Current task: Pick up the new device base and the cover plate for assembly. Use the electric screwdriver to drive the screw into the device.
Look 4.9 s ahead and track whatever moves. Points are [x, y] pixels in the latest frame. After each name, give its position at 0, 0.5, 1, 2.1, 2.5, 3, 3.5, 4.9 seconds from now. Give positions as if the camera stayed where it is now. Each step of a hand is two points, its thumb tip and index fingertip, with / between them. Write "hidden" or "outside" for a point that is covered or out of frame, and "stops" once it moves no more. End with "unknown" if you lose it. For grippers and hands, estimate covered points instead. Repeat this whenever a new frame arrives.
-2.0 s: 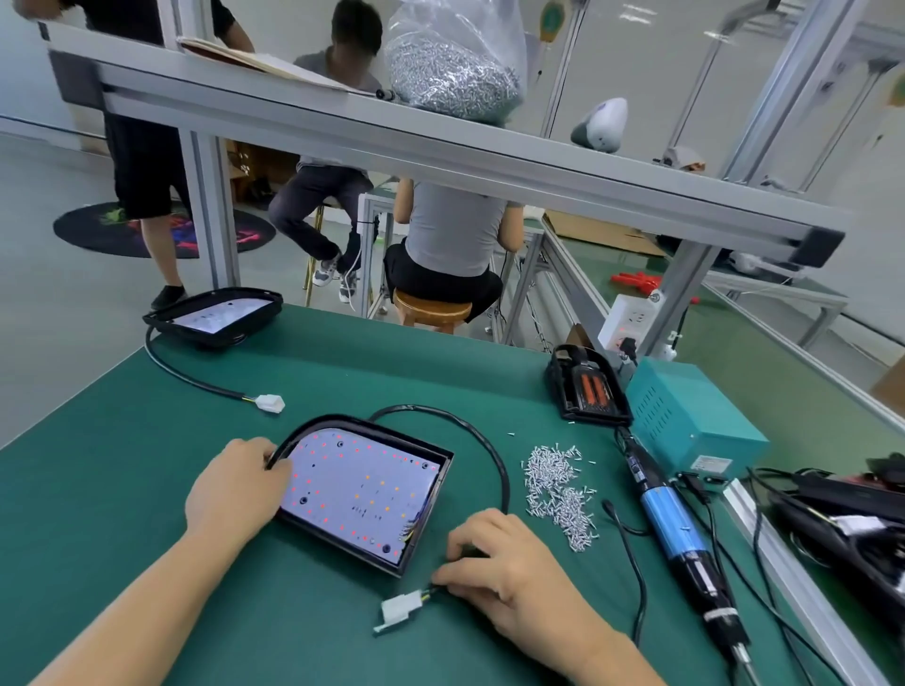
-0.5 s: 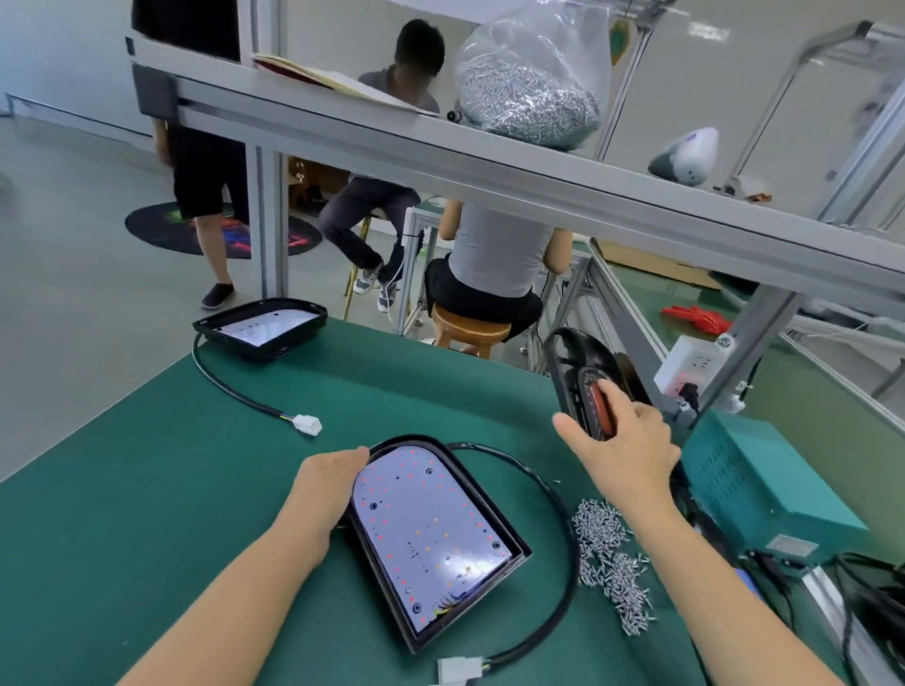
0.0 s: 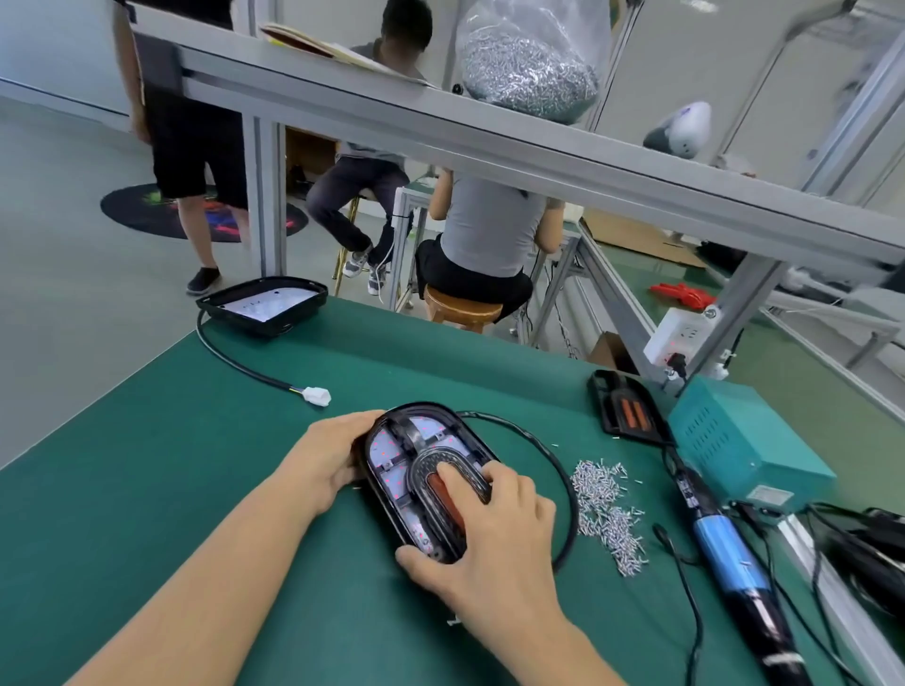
black device base with LED board and cable: [421, 481] [426, 482] [458, 498] [434, 476] stops
black cover plate with orange strips: [436, 484] [440, 493] [463, 499] [437, 473] stops
blue and black electric screwdriver: [730, 556] [730, 556] [724, 536] [776, 516] [852, 486] [838, 410] [753, 378] [726, 379]
small silver screw: hidden hidden hidden hidden [642, 491] [557, 443] [508, 423] [498, 428]
left hand: [385, 421]/[401, 421] [382, 448]/[403, 426] [423, 414]/[433, 395] [595, 504]/[609, 521] [634, 498]/[639, 496] [551, 430]/[549, 438] [507, 430]/[512, 435] [498, 432]/[506, 435]
right hand: [397, 555]/[434, 469] [392, 546]/[436, 465] [704, 534]/[711, 504] [752, 570]/[742, 542] [778, 467]/[780, 432] [782, 354]/[822, 359] [699, 326]/[749, 324] [675, 333]/[720, 323]

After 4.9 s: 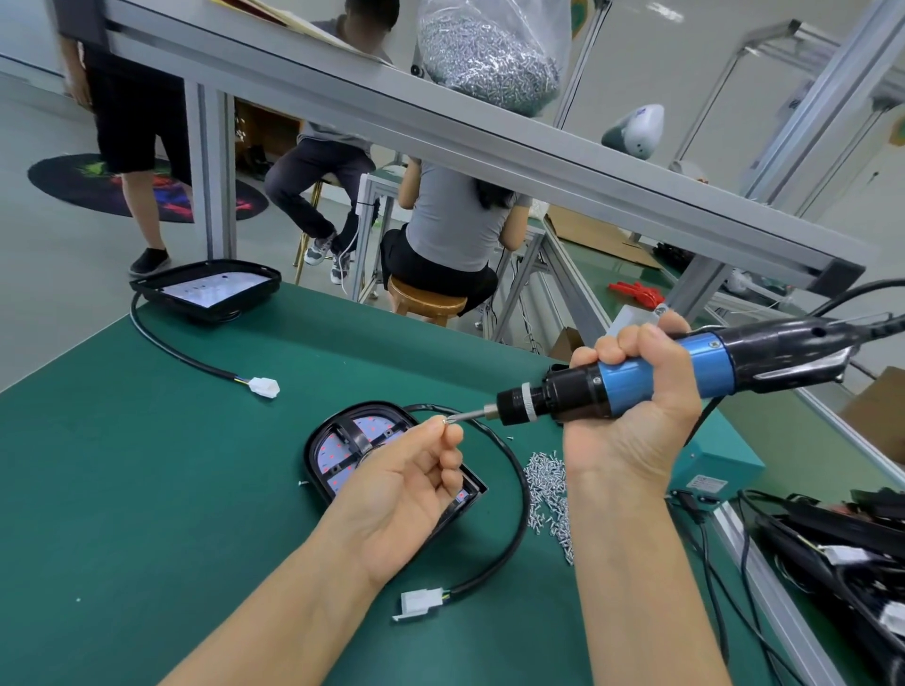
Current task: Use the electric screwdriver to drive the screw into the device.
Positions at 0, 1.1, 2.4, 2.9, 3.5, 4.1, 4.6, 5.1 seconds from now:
black device base with LED board and cable: [371, 455] [371, 455] [371, 455] [402, 482] [402, 487] stops
black cover plate with orange strips: [365, 453] [365, 453] [365, 453] [409, 483] [410, 490] [418, 494] [418, 494] [409, 495]
blue and black electric screwdriver: [665, 373] [688, 394] [604, 376] [528, 360] [510, 358] [518, 358] [501, 359] [538, 348]
small silver screw: [448, 420] [449, 427] [421, 420] [390, 424] [390, 427] [396, 428] [393, 429] [407, 408]
left hand: [448, 425]/[456, 427] [445, 438]/[458, 425] [338, 413]/[315, 389] [389, 412]/[336, 428] [388, 413]/[353, 419] [392, 415]/[355, 420] [392, 415]/[374, 421] [392, 420]/[380, 392]
right hand: [622, 328]/[663, 319] [654, 353]/[685, 333] [569, 344]/[601, 327] [493, 338]/[520, 318] [478, 339]/[505, 318] [485, 338]/[512, 318] [467, 341]/[491, 317] [503, 324]/[531, 303]

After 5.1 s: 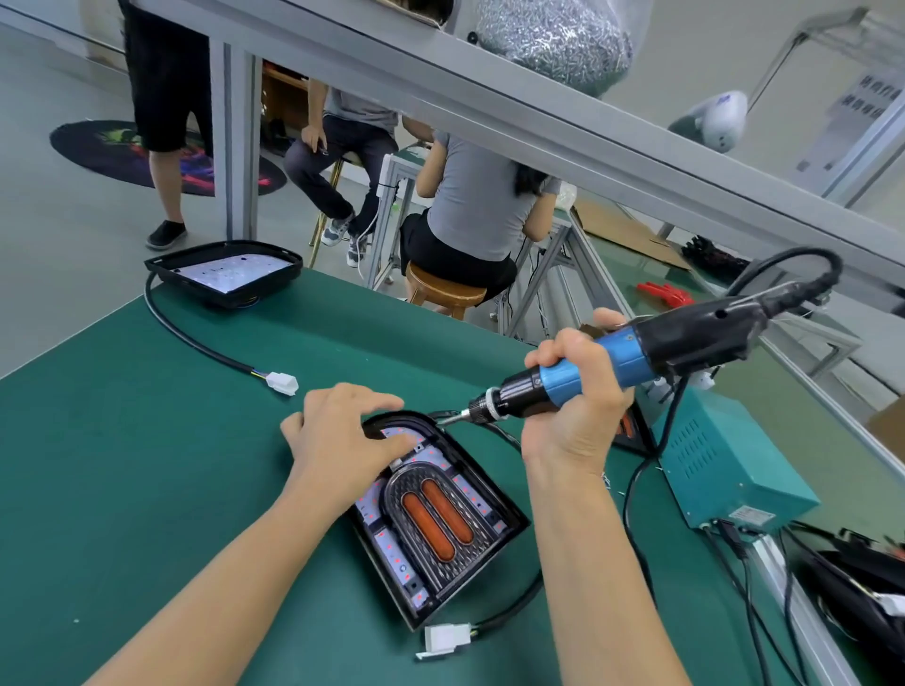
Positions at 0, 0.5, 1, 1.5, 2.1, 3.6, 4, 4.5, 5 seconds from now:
black device base with LED board and cable: [431, 512] [431, 517] [431, 517] [431, 514] [454, 517] [454, 517] [454, 517] [454, 517] [434, 519]
black cover plate with orange strips: [436, 515] [435, 518] [435, 518] [436, 516] [464, 520] [464, 520] [464, 520] [464, 520] [442, 527]
blue and black electric screwdriver: [594, 366] [619, 374] [608, 373] [529, 372] [730, 459] outside outside [867, 513] [719, 475]
small silver screw: hidden hidden hidden hidden hidden [570, 501] [567, 503] [545, 497] [506, 527]
left hand: [419, 431]/[407, 398] [435, 429]/[443, 424] [429, 425]/[436, 435] [403, 408]/[416, 420] [479, 430]/[485, 447] [563, 512]/[576, 512] [565, 509]/[577, 515] [533, 500]/[552, 508] [443, 496]/[384, 402]
right hand: [555, 337]/[589, 315] [582, 341]/[615, 323] [568, 341]/[601, 320] [487, 351]/[514, 330] [680, 412]/[725, 384] [894, 471]/outside [869, 466]/outside [816, 461]/[859, 430] [664, 440]/[703, 406]

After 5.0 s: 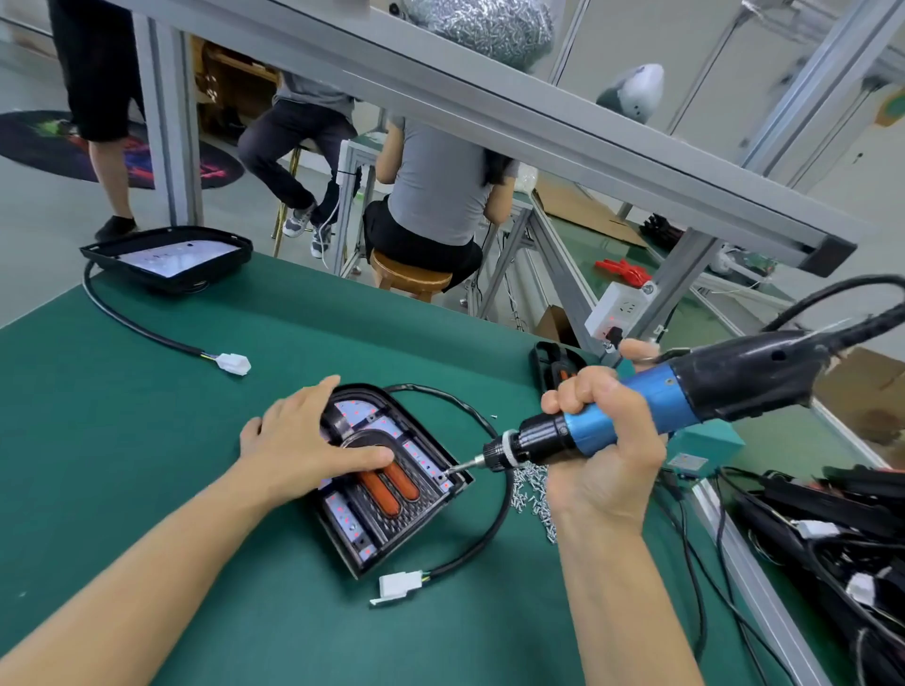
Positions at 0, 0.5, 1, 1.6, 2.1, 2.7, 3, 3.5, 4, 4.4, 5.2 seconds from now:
black device base with LED board and cable: [379, 474] [388, 474] [393, 475] [400, 467] [379, 475] [383, 476] [383, 476] [383, 476] [383, 476] [383, 476] [351, 480]
black cover plate with orange strips: [386, 480] [394, 481] [400, 481] [407, 474] [386, 478] [397, 480] [397, 480] [397, 480] [397, 480] [397, 480] [363, 478]
blue and black electric screwdriver: [629, 410] [596, 408] [559, 395] [550, 400] [710, 421] [795, 515] [791, 515] [805, 496] [716, 422] [593, 383] [402, 371]
small silver screw: hidden hidden hidden hidden hidden hidden hidden [570, 462] [469, 447] [381, 438] [286, 471]
left hand: [391, 455]/[337, 376] [399, 454]/[349, 378] [404, 454]/[345, 378] [411, 444]/[350, 385] [367, 433]/[316, 386] [520, 473]/[528, 482] [512, 478]/[529, 485] [556, 466]/[571, 466] [463, 456]/[476, 446] [376, 451]/[384, 436] [295, 443]/[308, 436]
right hand: [583, 384]/[615, 350] [557, 384]/[586, 354] [518, 376]/[546, 338] [499, 407]/[521, 378] [662, 377]/[713, 347] [751, 469]/[801, 448] [747, 471]/[793, 448] [761, 448]/[808, 427] [678, 375]/[715, 351] [553, 346]/[591, 320] [358, 351]/[389, 323]

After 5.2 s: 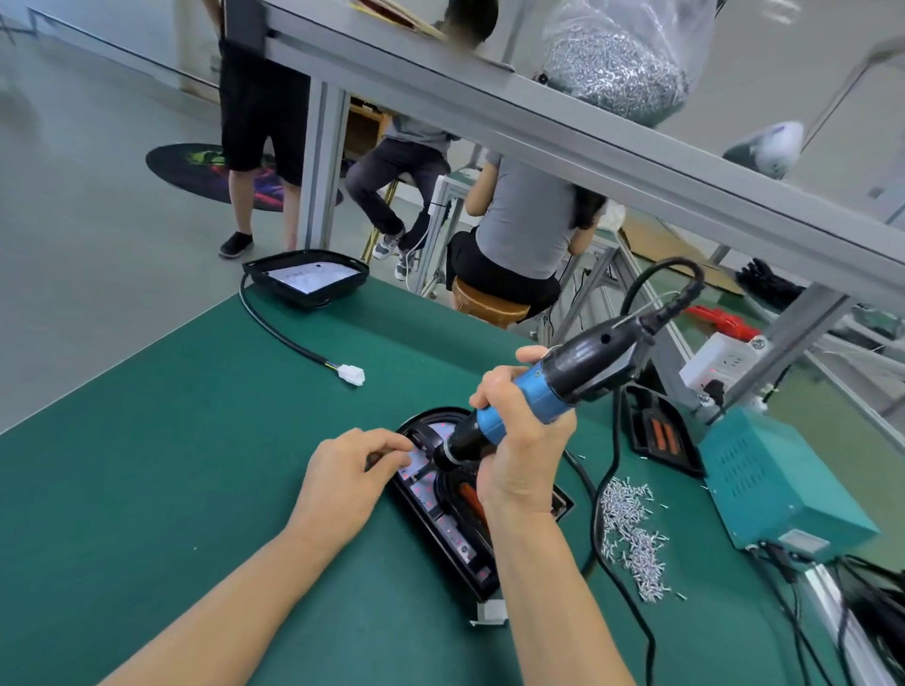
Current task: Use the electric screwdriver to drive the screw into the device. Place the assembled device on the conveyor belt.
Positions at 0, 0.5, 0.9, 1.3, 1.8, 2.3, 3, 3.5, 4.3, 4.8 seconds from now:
black device base with LED board and cable: [455, 498] [476, 495] [476, 495] [476, 495] [476, 495] [493, 508] [470, 496] stops
black cover plate with orange strips: [467, 498] [499, 505] [499, 505] [499, 505] [499, 505] [495, 504] [481, 499] stops
blue and black electric screwdriver: [523, 402] [602, 419] outside outside outside [872, 557] [659, 503] [867, 548] [769, 567] [724, 576]
small silver screw: hidden hidden hidden hidden [689, 540] [584, 560] [499, 571] hidden hidden hidden
left hand: [405, 455]/[418, 450] [404, 449]/[415, 440] [561, 459]/[578, 465] [602, 535]/[616, 549] [682, 537]/[691, 546] [492, 449]/[503, 461] [441, 472]/[451, 485] [335, 435]/[347, 439] [441, 472]/[375, 427] [440, 497]/[395, 448]
right hand: [483, 378]/[517, 356] [563, 385]/[602, 366] [849, 501]/outside outside outside [800, 504]/[847, 481] [593, 462]/[640, 438] [825, 486]/[873, 488] [667, 479]/[692, 489] [592, 538]/[615, 540]

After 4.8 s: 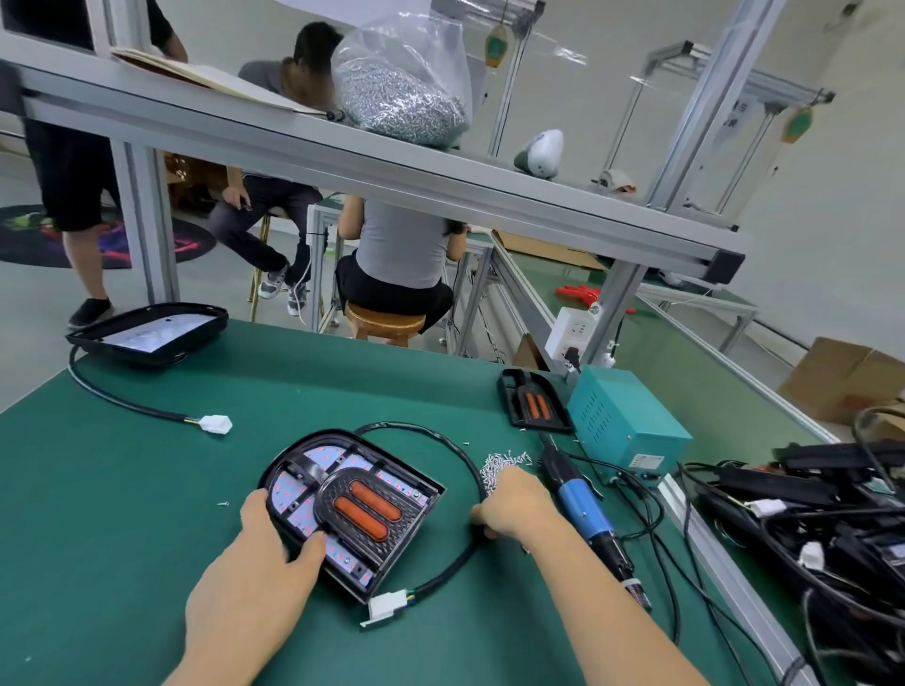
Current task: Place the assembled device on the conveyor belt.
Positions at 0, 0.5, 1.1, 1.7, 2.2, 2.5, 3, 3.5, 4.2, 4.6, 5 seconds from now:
black device base with LED board and cable: [351, 506] [345, 500] [501, 428] outside outside outside outside outside hidden hidden hidden
black cover plate with orange strips: [362, 508] [358, 501] [500, 444] outside outside outside outside outside hidden hidden hidden
left hand: [315, 520]/[263, 486] [315, 523]/[276, 503] [445, 427]/[444, 388] outside outside outside outside [857, 657]/[887, 598] [431, 461]/[439, 415] [168, 373]/[170, 328] [104, 367]/[138, 333]
right hand: [480, 514]/[496, 509] [424, 468]/[418, 477] [542, 448]/[553, 406] outside outside outside outside outside [444, 438]/[454, 408] [356, 464]/[370, 430] [214, 437]/[206, 404]

